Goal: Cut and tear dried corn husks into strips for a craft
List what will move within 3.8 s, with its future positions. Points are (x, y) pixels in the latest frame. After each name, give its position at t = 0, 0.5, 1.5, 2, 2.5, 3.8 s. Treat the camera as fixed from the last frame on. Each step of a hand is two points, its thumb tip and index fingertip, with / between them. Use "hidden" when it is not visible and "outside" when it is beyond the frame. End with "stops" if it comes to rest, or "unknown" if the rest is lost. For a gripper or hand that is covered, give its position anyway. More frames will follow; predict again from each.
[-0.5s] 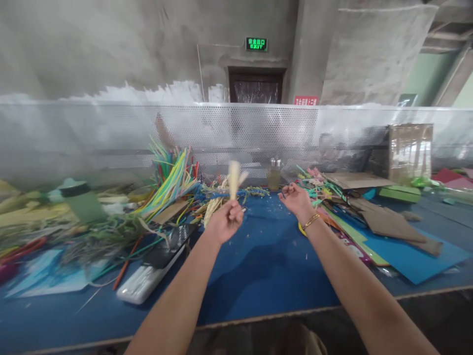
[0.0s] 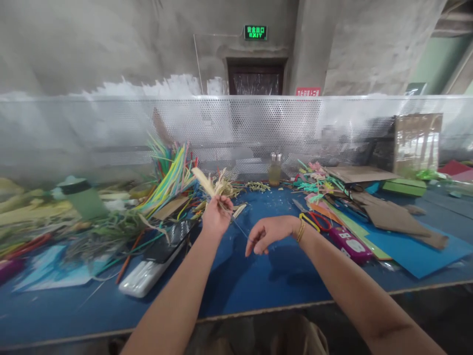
pale dried corn husk bundle: (208, 185) (172, 195) (204, 190) (184, 198) (195, 189) (187, 176)
left hand: (219, 198)/(218, 200) (193, 203)/(193, 203) (214, 200)/(214, 200) (199, 206)/(198, 204) (207, 202)/(206, 202) (190, 196)/(195, 199)
right hand: (257, 252)/(249, 253) (339, 167)/(338, 169) (232, 223)/(226, 210) (288, 167)/(285, 172) (309, 169)/(307, 173) (282, 185)/(285, 190)

